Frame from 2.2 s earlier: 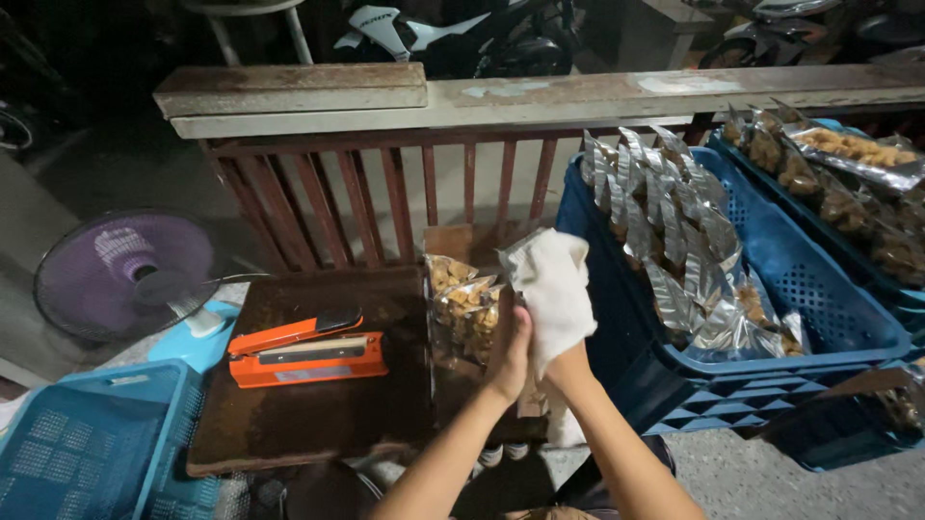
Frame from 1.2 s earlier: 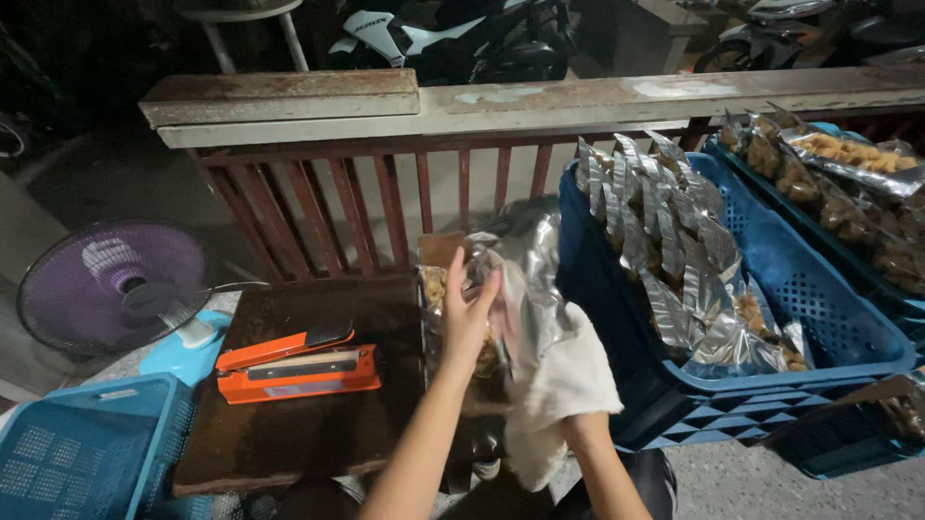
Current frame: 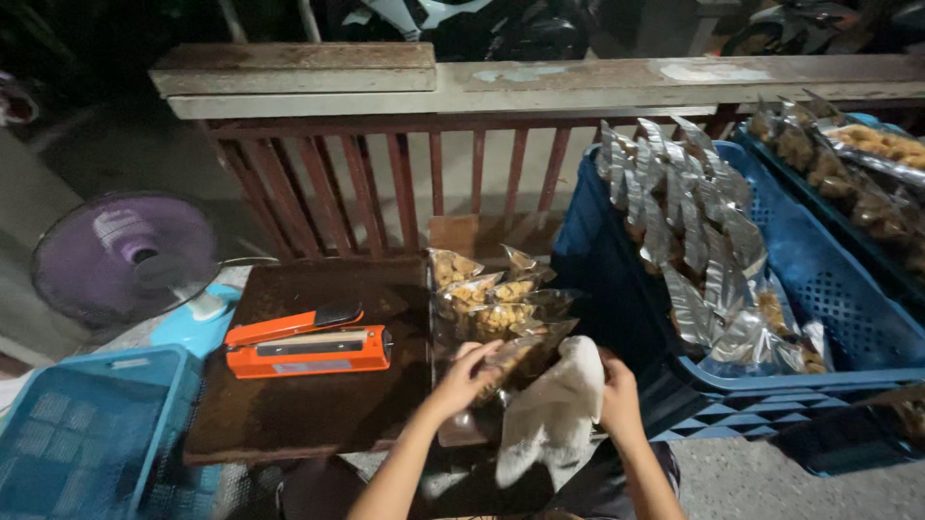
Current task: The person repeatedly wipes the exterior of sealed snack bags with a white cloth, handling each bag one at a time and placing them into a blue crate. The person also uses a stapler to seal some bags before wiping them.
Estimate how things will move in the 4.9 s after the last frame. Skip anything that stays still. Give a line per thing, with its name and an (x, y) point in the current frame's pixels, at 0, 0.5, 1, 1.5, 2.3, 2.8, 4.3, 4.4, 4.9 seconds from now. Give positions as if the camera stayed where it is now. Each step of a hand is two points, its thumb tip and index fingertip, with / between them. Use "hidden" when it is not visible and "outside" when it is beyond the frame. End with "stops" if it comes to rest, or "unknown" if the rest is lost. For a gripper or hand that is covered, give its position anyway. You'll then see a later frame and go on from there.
white cloth: (555, 412) (594, 409) (698, 453) (771, 386) (865, 392) (716, 411) (640, 355) (640, 349) (617, 350)
foil-backed snack bag: (517, 361) (535, 346) (505, 352) stops
foil-backed snack bag: hidden hidden hidden hidden (835, 275) (678, 372) (549, 381) (543, 379) (532, 405)
left hand: (495, 374)/(499, 345) (535, 352)/(523, 336) (764, 386)/(759, 363) (787, 244)/(777, 244) (833, 217)/(862, 218) (758, 287)/(792, 279) (569, 302)/(558, 286) (568, 301)/(558, 285) (578, 318)/(567, 298)
right hand: (577, 376)/(582, 358) (615, 379)/(628, 367) (718, 413)/(718, 400) (823, 421)/(797, 404) (866, 364)/(884, 333) (769, 343)/(793, 313) (629, 368)/(639, 328) (641, 366)/(638, 337) (604, 373)/(618, 341)

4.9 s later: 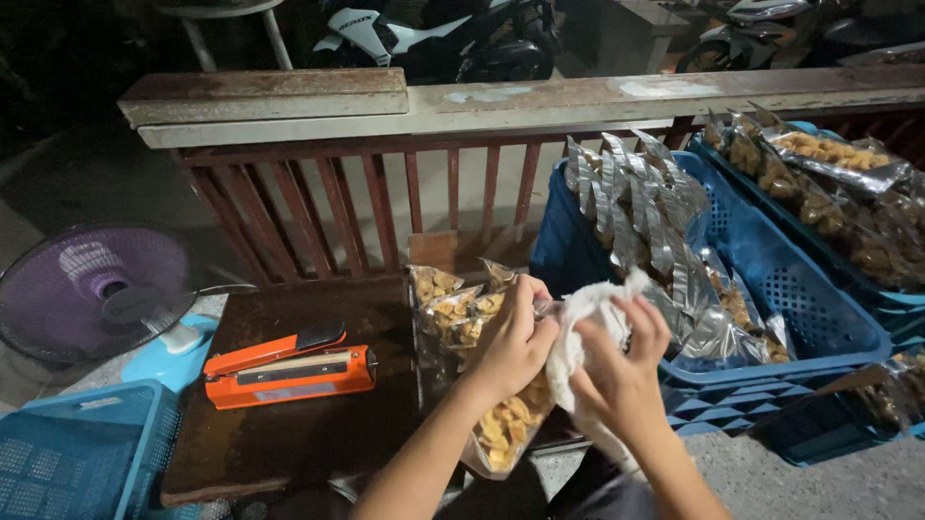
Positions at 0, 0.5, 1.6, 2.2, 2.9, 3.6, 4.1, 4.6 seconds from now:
white cloth: (590, 347) (592, 382) (581, 403) (573, 416) (565, 396) (588, 373) (567, 336) (555, 301)
foil-backed snack bag: (512, 404) (534, 419) (509, 425) (509, 415) (493, 398) (541, 368) (527, 361) (535, 382)
left hand: (551, 317)/(539, 299) (545, 330)/(551, 325) (552, 322)/(554, 321) (526, 306)/(542, 312) (529, 319)/(544, 306) (506, 261)/(513, 282) (523, 314)/(532, 289) (525, 326)/(547, 306)
right hand: (579, 370)/(590, 338) (591, 353)/(588, 320) (574, 354)/(562, 308) (576, 361)/(567, 328) (553, 340)/(540, 308) (580, 362)/(557, 347) (547, 380)/(558, 330) (540, 346)/(545, 309)

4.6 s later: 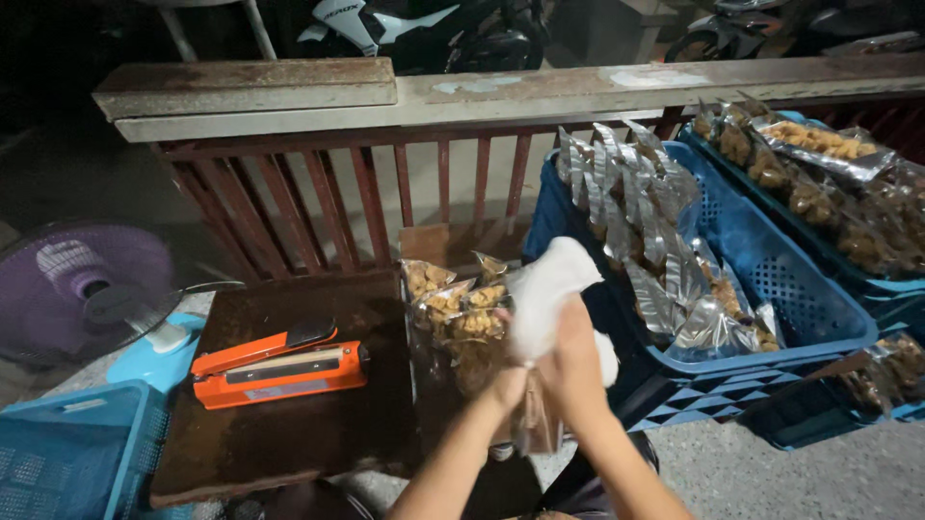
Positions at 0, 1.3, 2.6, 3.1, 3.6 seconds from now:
white cloth: (549, 296) (555, 361) (550, 384) (587, 460) (544, 441)
foil-backed snack bag: (530, 378) (520, 303) (532, 319) (557, 391) (517, 362)
left hand: (520, 322)/(541, 301) (519, 325)/(514, 294) (521, 311)/(526, 297) (558, 366)/(568, 348) (512, 368)/(487, 342)
right hand: (535, 342)/(539, 305) (522, 365)/(540, 328) (517, 370)/(519, 341) (563, 422)/(567, 393) (511, 383)/(536, 359)

